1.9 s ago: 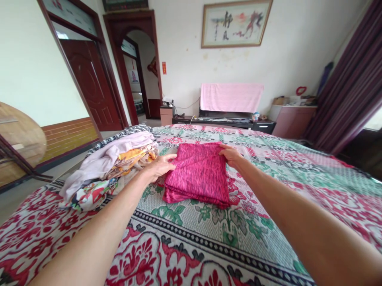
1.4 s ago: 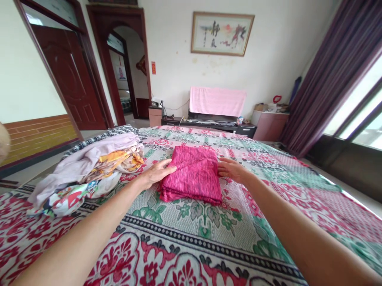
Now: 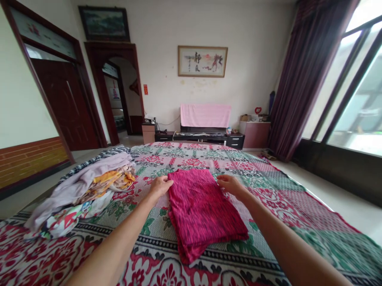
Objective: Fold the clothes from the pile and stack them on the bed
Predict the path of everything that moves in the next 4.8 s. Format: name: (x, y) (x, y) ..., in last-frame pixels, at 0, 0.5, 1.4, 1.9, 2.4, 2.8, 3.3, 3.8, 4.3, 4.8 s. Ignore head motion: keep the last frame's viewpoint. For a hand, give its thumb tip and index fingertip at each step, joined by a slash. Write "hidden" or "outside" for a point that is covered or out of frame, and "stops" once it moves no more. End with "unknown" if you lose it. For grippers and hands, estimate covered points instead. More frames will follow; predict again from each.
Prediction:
magenta heathered garment: (203, 208) (202, 214) (203, 213) (203, 212) (203, 207) (202, 207) (195, 201) (191, 190) stops
left hand: (173, 182)/(171, 181) (172, 180)/(172, 183) (177, 180)/(177, 175) (175, 191)/(181, 185) (172, 233)/(188, 218) (176, 218)/(187, 224) (181, 201)/(184, 206) (174, 181)/(170, 175) (172, 183)/(167, 177) (173, 184)/(167, 190)
right hand: (217, 182)/(216, 180) (208, 177)/(209, 179) (210, 178)/(204, 174) (222, 191)/(214, 186) (240, 218)/(220, 201) (236, 215)/(224, 216) (221, 193)/(219, 197) (208, 178)/(207, 174) (211, 183)/(213, 178) (206, 179)/(210, 184)

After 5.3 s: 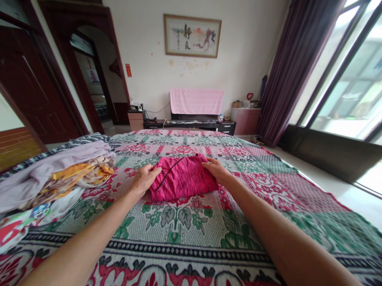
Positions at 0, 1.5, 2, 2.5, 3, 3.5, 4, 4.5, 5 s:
magenta heathered garment: (182, 178) (183, 176) (192, 176) (203, 194) (200, 191) (183, 189) (187, 189) (189, 190) (216, 190)
left hand: (161, 168)/(157, 174) (161, 172)/(163, 167) (162, 170)/(166, 161) (171, 188)/(175, 177) (173, 191)/(172, 186) (167, 184)/(159, 193) (174, 185)/(166, 190) (174, 185)/(173, 182) (190, 187)/(192, 171)

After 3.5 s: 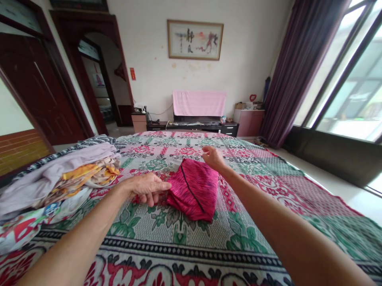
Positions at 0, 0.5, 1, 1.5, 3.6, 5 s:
magenta heathered garment: (195, 188) (195, 190) (197, 190) (223, 191) (292, 190) (292, 190)
left hand: (172, 185)/(164, 194) (178, 186)/(171, 191) (179, 186)/(177, 183) (195, 189)/(197, 172) (141, 174)/(146, 168) (99, 167)/(97, 171)
right hand: (205, 156)/(201, 151) (211, 167)/(216, 170) (211, 165)/(210, 163) (225, 173)/(217, 163) unknown

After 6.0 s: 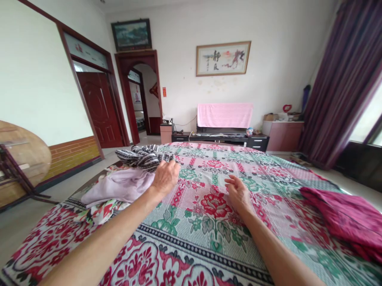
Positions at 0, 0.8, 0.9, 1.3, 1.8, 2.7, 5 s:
black and white striped garment: (145, 157) (179, 190) (179, 190) (183, 188) (212, 185) (210, 185) (216, 179)
pale lilac garment: (119, 186) (136, 177) (136, 177) (133, 175) (132, 179) (127, 174) (96, 184)
left hand: (176, 167)/(176, 172) (143, 182)/(135, 169) (142, 185)/(134, 171) (129, 179)/(131, 175) (130, 179)/(129, 172) (144, 166)/(143, 161) (160, 171)/(163, 168)
right hand: (229, 184)/(228, 176) (200, 189)/(200, 181) (195, 196)/(197, 181) (212, 189)/(203, 182) (248, 184)/(244, 180) (240, 177)/(235, 173) (288, 175)/(284, 180)

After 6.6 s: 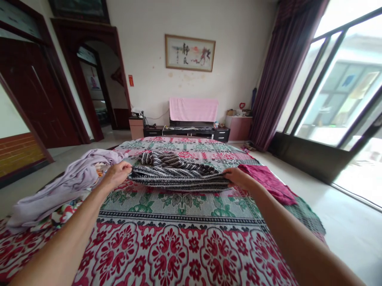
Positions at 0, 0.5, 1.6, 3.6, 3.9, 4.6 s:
black and white striped garment: (178, 172) (173, 129) (169, 155) (179, 128) (175, 171) (174, 179)
left hand: (132, 170)/(131, 170) (108, 97)/(103, 93) (113, 133)/(113, 129) unknown
right hand: (225, 178)/(222, 178) (240, 101)/(243, 99) (225, 140)/(220, 137) (234, 105)/(234, 103) (219, 175)/(215, 176) (212, 194)/(215, 198)

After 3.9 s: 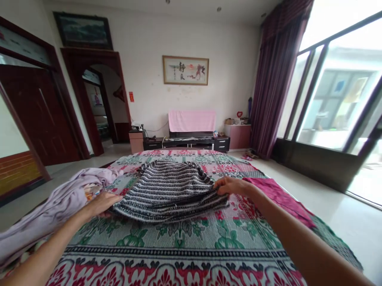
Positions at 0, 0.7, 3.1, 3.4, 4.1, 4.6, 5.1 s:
black and white striped garment: (170, 191) (170, 200) (175, 212) (175, 213) (174, 211) (170, 213) (167, 210)
left hand: (124, 195)/(118, 204) (122, 214)/(116, 220) (136, 193)/(136, 187) (135, 194)/(135, 187) (130, 195)/(129, 195) (123, 211)/(116, 212) (118, 216)/(109, 218)
right hand: (220, 195)/(216, 195) (213, 218)/(218, 223) unknown

